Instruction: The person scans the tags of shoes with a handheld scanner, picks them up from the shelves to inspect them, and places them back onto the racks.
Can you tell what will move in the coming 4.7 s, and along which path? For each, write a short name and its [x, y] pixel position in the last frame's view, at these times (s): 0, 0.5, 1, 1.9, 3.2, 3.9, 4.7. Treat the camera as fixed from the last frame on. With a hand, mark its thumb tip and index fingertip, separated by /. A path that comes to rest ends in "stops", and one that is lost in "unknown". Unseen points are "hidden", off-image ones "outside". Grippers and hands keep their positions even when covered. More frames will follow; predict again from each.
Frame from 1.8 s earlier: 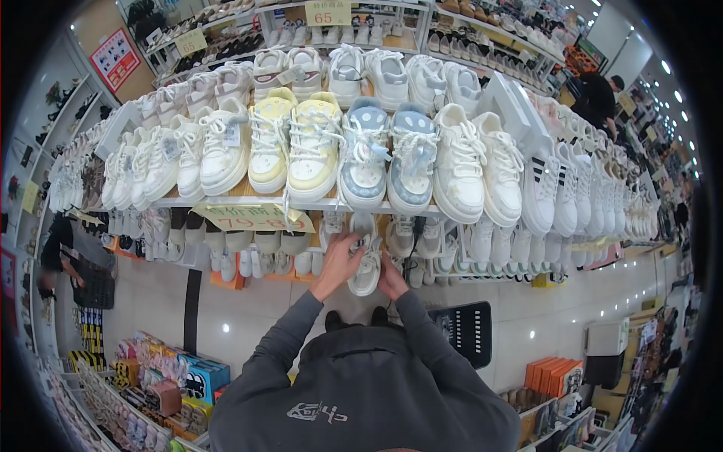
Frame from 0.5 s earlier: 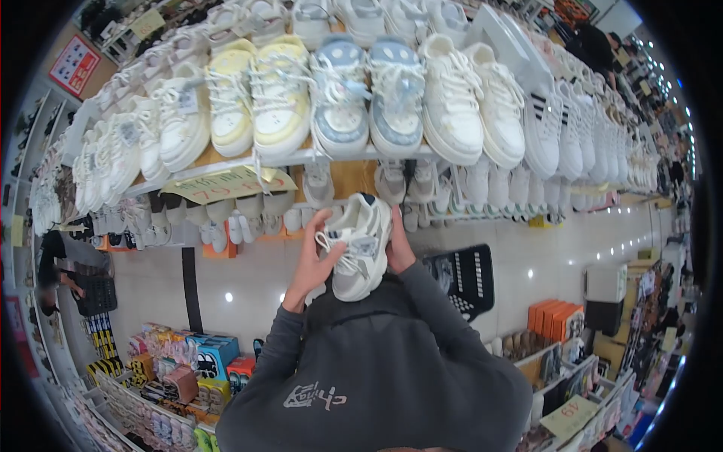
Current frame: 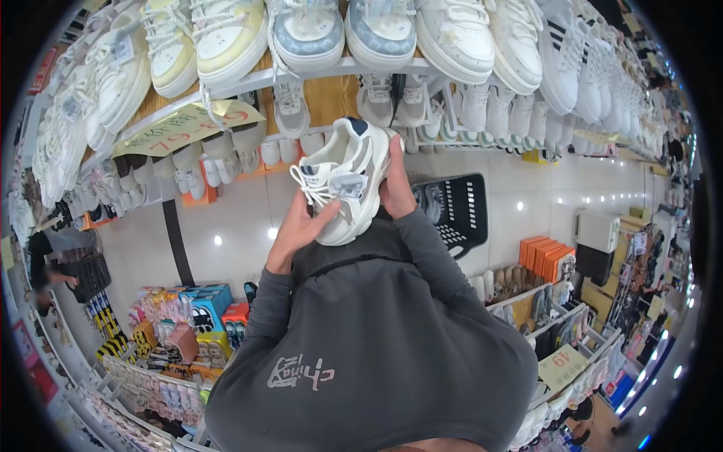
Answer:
white and grey chunky sneaker with navy heel: [345, 183] [352, 172] [355, 159] [338, 162] [320, 177] [322, 174] [318, 169]
left hand: [337, 203]/[324, 174] [338, 215]/[319, 179] [337, 215]/[322, 184] [319, 213]/[298, 180] [292, 208]/[282, 180] [300, 199]/[284, 174] [305, 188]/[284, 163]

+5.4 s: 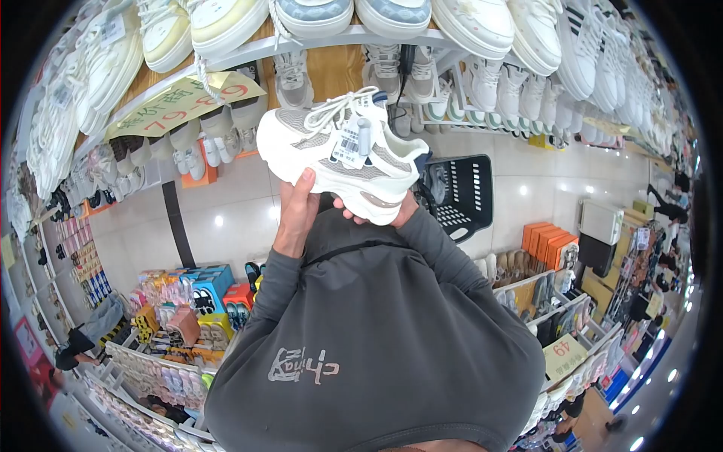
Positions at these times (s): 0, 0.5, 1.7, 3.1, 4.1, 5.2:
white and grey chunky sneaker with navy heel: [342, 155] [348, 167] [350, 169] [348, 158] [343, 152] [349, 155]
left hand: [308, 169]/[309, 143] [301, 173]/[324, 155] [282, 166]/[319, 146] [305, 187]/[304, 167] [345, 184]/[335, 164] [337, 182]/[336, 172]
right hand: [380, 153]/[335, 172] [363, 166]/[323, 198] [367, 169]/[326, 202] [372, 157]/[344, 154] [362, 163]/[345, 162] [382, 141]/[360, 137]

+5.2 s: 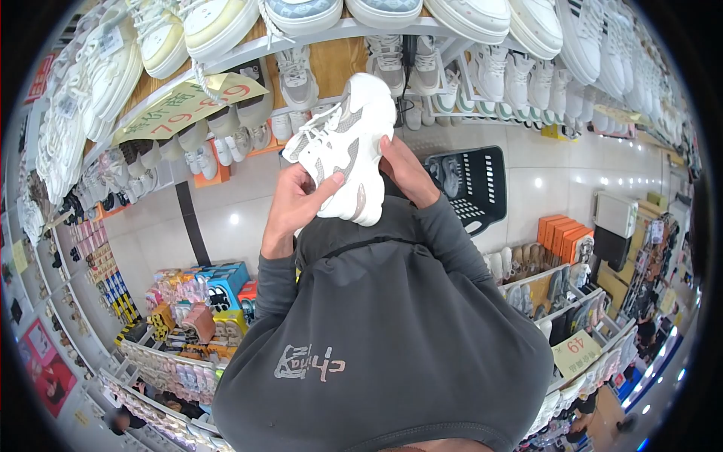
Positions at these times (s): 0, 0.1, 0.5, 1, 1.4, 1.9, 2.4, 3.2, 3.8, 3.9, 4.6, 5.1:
white and grey chunky sneaker with navy heel: [350, 149] [352, 150] [373, 155] [381, 158] [391, 162] [391, 171] [387, 199] [390, 192] [373, 168] [368, 165] [359, 168] [356, 172]
left hand: [338, 176]/[338, 166] [342, 180]/[342, 170] [349, 186]/[354, 155] [358, 193]/[368, 163] [342, 177]/[337, 144] [367, 203]/[389, 157] [357, 225]/[374, 200] [362, 209]/[367, 176] [367, 158]/[347, 141] [361, 151]/[340, 140] [345, 160]/[338, 140] [346, 167]/[342, 155]
right hand: [383, 134]/[363, 130] [381, 135]/[362, 134] [399, 123]/[361, 124] [379, 148]/[361, 132] [396, 141]/[349, 156] [377, 168]/[362, 136] [362, 190]/[350, 160] [379, 172]/[353, 174] [408, 157]/[392, 150] [416, 148]/[390, 142] [389, 155]/[370, 150] [382, 153]/[361, 158]

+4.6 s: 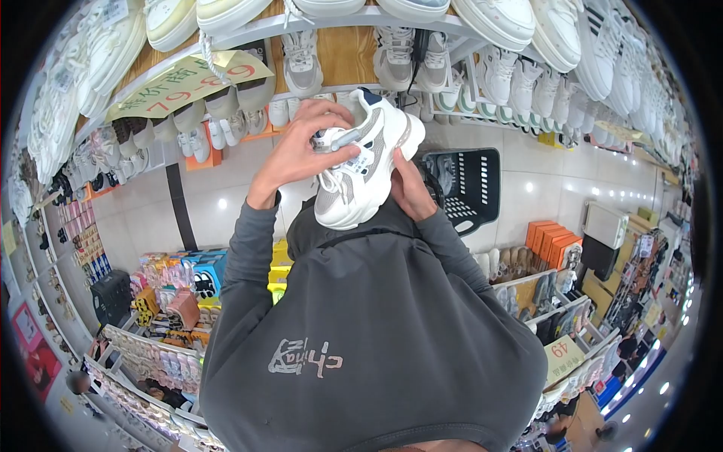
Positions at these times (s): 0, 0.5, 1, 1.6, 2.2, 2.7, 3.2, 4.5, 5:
white and grey chunky sneaker with navy heel: [365, 160] [361, 164] [363, 134] [377, 91] [372, 86] [358, 105] [336, 147] [326, 148] [330, 148]
black handheld barcode scanner: [420, 46] [420, 46] [420, 46] [432, 46] [426, 36] [428, 64] [403, 145] [388, 151] [383, 145]
left hand: [353, 151]/[347, 130] [353, 159]/[349, 146] [360, 124]/[356, 120] [373, 73]/[362, 67] [360, 65]/[351, 60] [339, 97]/[339, 87] [319, 137]/[326, 128] stops
right hand: [396, 150]/[375, 143] [388, 147]/[366, 150] [375, 133]/[377, 121] [419, 57]/[435, 46] [419, 30]/[437, 32] [426, 83]/[434, 77] [423, 167]/[419, 141] [406, 174]/[403, 147] [400, 165]/[405, 145]

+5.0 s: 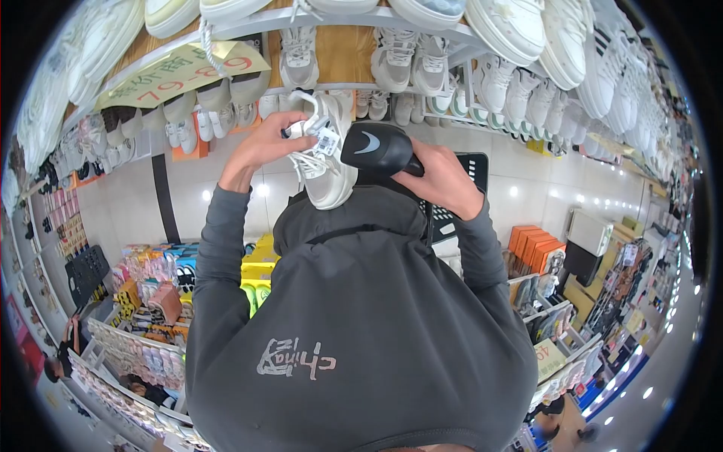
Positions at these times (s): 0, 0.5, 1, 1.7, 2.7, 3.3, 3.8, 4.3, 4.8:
white and grey chunky sneaker with navy heel: [324, 149] [335, 144] [371, 96] [372, 84] [372, 83] [369, 126] [363, 143] [359, 135] [351, 143]
black handheld barcode scanner: [380, 149] [397, 117] [426, 69] [431, 46] hidden [422, 49] stops
left hand: [315, 142]/[317, 131] [325, 129]/[326, 121] [360, 78]/[359, 71] [357, 60]/[352, 55] [359, 59]/[357, 53] [365, 113]/[365, 103] [358, 163]/[328, 109] [364, 190]/[344, 149] [310, 190]/[301, 147]
right hand: [396, 171]/[402, 151] [402, 144]/[410, 124] [423, 93]/[424, 85] [423, 40]/[435, 40] [410, 40]/[424, 34] [383, 92]/[356, 102] [394, 115]/[365, 118] [398, 119]/[369, 114] [416, 124]/[397, 107]

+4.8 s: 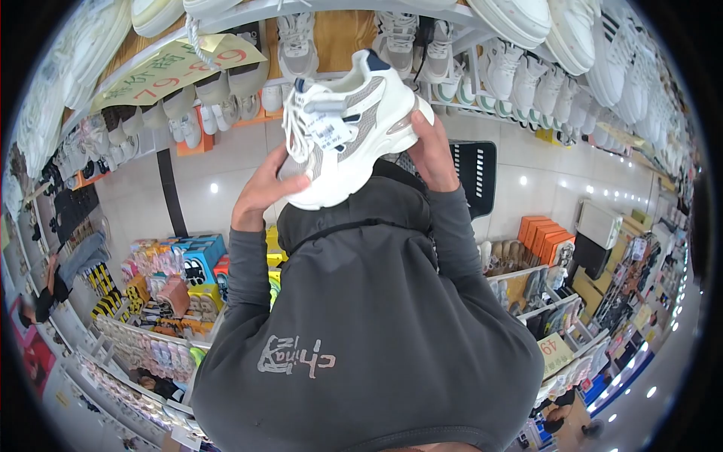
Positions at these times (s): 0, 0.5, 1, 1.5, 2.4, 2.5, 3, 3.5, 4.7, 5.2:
white and grey chunky sneaker with navy heel: [350, 131] [339, 110] [342, 111] [346, 113] [369, 126] [373, 134] [367, 140] [342, 99] [344, 40] [342, 41]
left hand: [309, 180]/[300, 137] [296, 160]/[286, 122] [302, 161]/[286, 124] [313, 164]/[290, 123] [253, 147]/[313, 138] [283, 148]/[332, 147] [337, 181]/[357, 152] [346, 136]/[337, 113] [344, 54]/[320, 37] [343, 58]/[327, 42]
right hand: [417, 109]/[398, 92] [416, 119]/[397, 102] [416, 126]/[402, 107] [420, 125]/[405, 107] [445, 123]/[424, 99] [447, 120]/[424, 98] [408, 103]/[381, 98] [354, 147]/[354, 125] [347, 51]/[345, 41] [344, 51]/[348, 45]

